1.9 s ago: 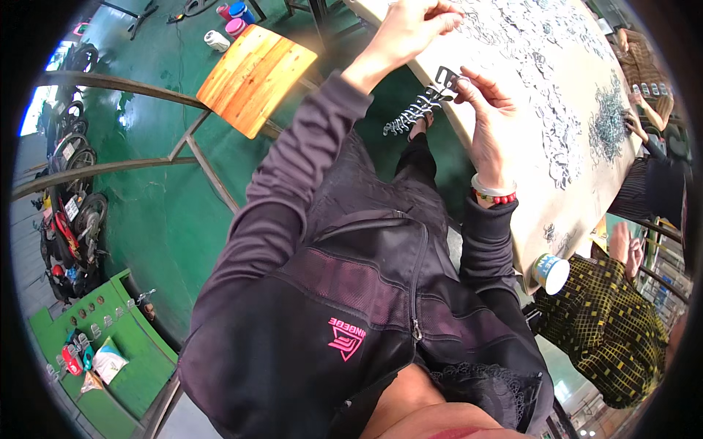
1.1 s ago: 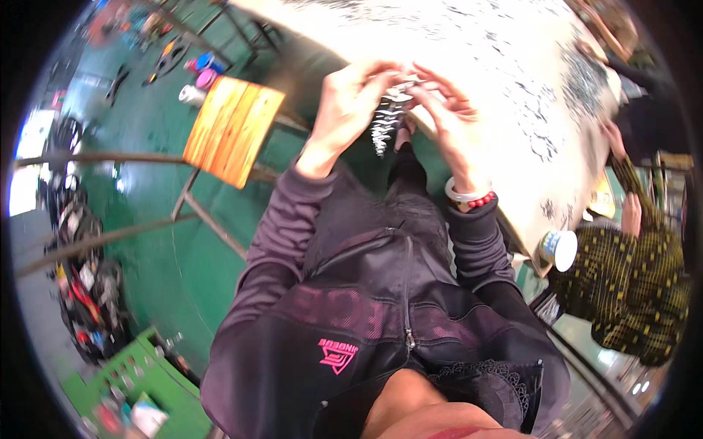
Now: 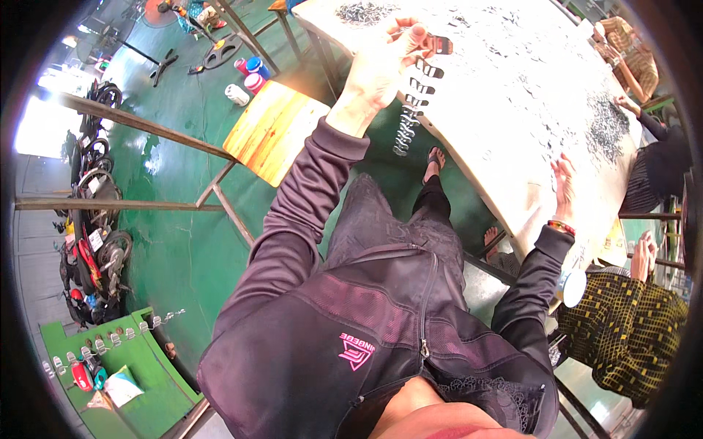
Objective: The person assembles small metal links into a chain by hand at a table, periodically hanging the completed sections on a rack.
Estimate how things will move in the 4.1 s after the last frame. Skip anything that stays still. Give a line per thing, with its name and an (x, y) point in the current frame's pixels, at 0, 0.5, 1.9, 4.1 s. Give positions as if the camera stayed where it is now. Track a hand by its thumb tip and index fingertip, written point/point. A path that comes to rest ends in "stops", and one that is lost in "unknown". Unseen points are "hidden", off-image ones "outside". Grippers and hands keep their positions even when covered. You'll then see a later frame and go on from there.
long chain of metal links: (416, 97) (407, 130) (430, 139) hidden
slotted metal plate: hidden (442, 91) (434, 120) hidden
left hand: (420, 31)/(425, 28) (412, 95)/(418, 88) (424, 69)/(423, 65) unknown
right hand: (561, 160)/(559, 153) (452, 96)/(448, 88) (445, 126)/(446, 117) (497, 108)/(496, 103)

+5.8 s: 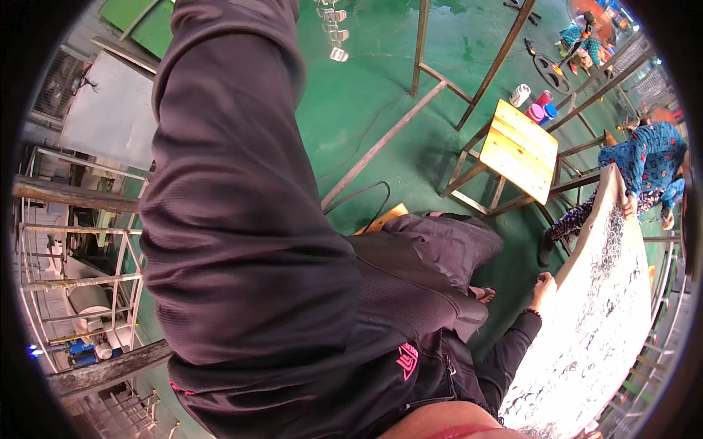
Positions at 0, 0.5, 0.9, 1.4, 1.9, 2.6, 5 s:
long chain of metal links: hidden outside (489, 40) (548, 216) (504, 276) (501, 289) outside
slotted metal plate: hidden (555, 237) (612, 242) (630, 252) (585, 294) (569, 302) hidden
right hand: (541, 280)/(541, 275) (559, 249)/(560, 242) (612, 255)/(615, 245) (627, 267)/(631, 261) (581, 303)/(587, 302) (564, 312)/(570, 312) (580, 352)/(581, 356)

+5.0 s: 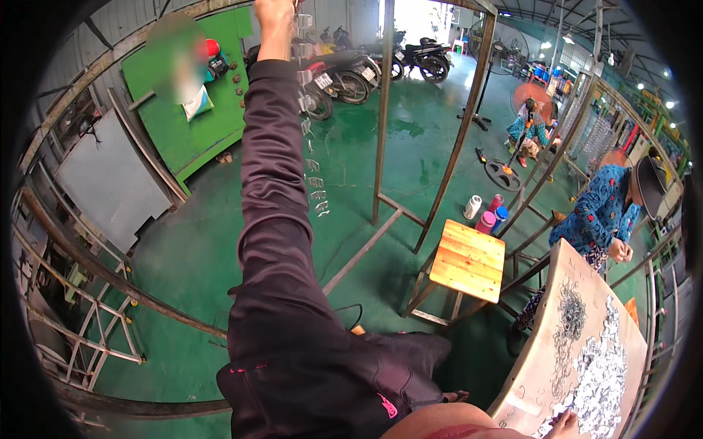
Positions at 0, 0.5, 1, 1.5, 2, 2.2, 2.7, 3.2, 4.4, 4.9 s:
long chain of metal links: (308, 121) (311, 147) (336, 144) stops
short chain of metal links: hidden hidden hidden (455, 400) outside outside (504, 425) (505, 420) (517, 416) (524, 430)
right hand: (565, 409)/(569, 411) (587, 397)/(579, 403) (571, 424)/(565, 427) (452, 401)/(451, 403) outside outside (501, 429)/(504, 426) (501, 424)/(504, 421) (511, 425)/(519, 424) (520, 438)/(526, 437)

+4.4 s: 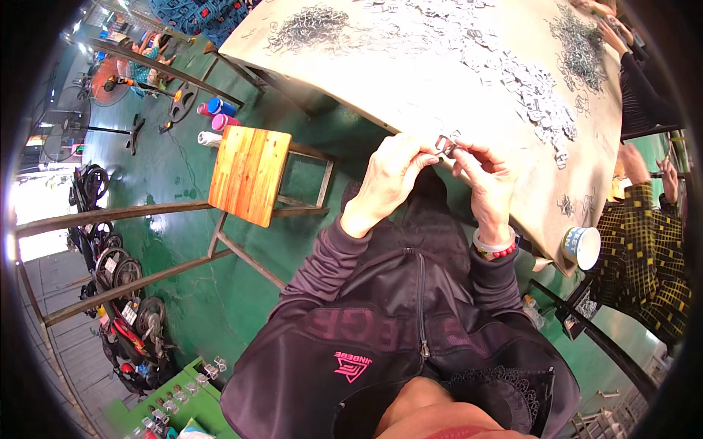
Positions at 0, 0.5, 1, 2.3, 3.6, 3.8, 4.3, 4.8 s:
short chain of metal links: (445, 146) (473, 131) (458, 174) (429, 189) (422, 174) (421, 167) (410, 165) (409, 153)
slotted metal plate: (488, 82) (488, 82) (488, 82) (488, 82) hidden hidden (482, 84) (408, 149)
small wire hook: hidden hidden hidden hidden (426, 156) (416, 153) (410, 152) hidden
left hand: (433, 160)/(433, 149) (423, 79)/(425, 73) (413, 65)/(415, 60) (424, 42)/(426, 40) (414, 161)/(415, 154) (413, 164)/(416, 158) (402, 168)/(403, 161) (407, 168)/(404, 161)
right hand: (458, 156)/(460, 141) (485, 140)/(486, 127) (470, 181)/(473, 167) (441, 197)/(441, 184) (433, 170)/(429, 158) (469, 133)/(461, 130) (479, 83)/(482, 76) (423, 157)/(417, 143)

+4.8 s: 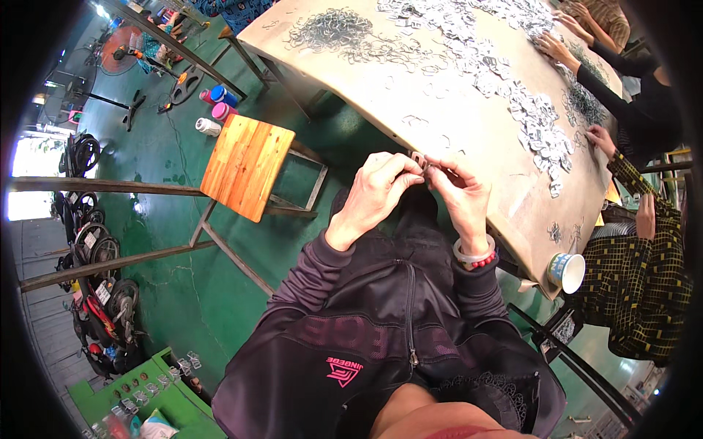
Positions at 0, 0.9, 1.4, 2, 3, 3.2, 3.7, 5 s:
short chain of metal links: (421, 165) (414, 171) (426, 189) (404, 204) (435, 179) (422, 198) (409, 178) (393, 197)
small wire hook: hidden hidden hidden hidden (435, 158) (430, 160) (405, 154) (399, 170)
left hand: (416, 178)/(414, 171) (375, 113)/(371, 105) (399, 51)/(400, 46) (425, 53)/(424, 47) (427, 165)/(428, 157) (428, 166)/(429, 158) (403, 165)/(408, 161) (395, 181)/(397, 175)
right hand: (433, 170)/(430, 156) (427, 173)/(426, 162) (440, 189)/(439, 180) (414, 202)/(410, 192) (442, 173)/(441, 160) (444, 178)/(442, 162) (532, 144)/(534, 146) (519, 151)/(523, 146)

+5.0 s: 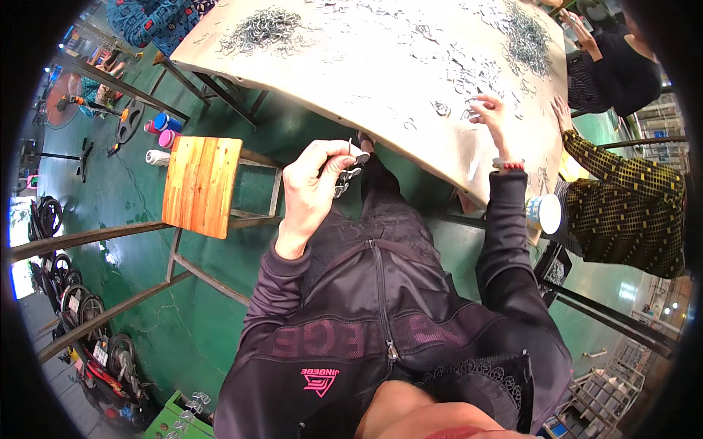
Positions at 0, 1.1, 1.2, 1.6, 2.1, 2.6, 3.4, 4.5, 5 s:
short chain of metal links: (349, 173) (363, 143) (352, 153) (357, 156) (365, 137) (374, 149) (388, 152) (382, 139) (383, 146)
slotted metal plate: (472, 110) (364, 134) (364, 137) (357, 150) (364, 135) hidden hidden hidden hidden
slotted metal plate: hidden hidden hidden (439, 134) (439, 134) (439, 134) (417, 123) hidden hidden
small wire hook: hidden hidden hidden hidden hidden (378, 130) (390, 139) hidden hidden
left hand: (348, 157)/(348, 150) (357, 159)/(352, 145) (347, 144)/(337, 123) (351, 49)/(344, 50) (346, 53)/(347, 51) (373, 143)/(372, 132) (383, 148)/(383, 143) (363, 43)/(360, 43) (378, 87)/(379, 87)
right hand: (469, 107)/(472, 102) (375, 144)/(370, 127) (375, 145)/(372, 128) (368, 160)/(363, 146) (377, 145)/(374, 132) (392, 142)/(390, 129) (428, 123)/(420, 116) (392, 148)/(389, 137) (402, 142)/(400, 130)

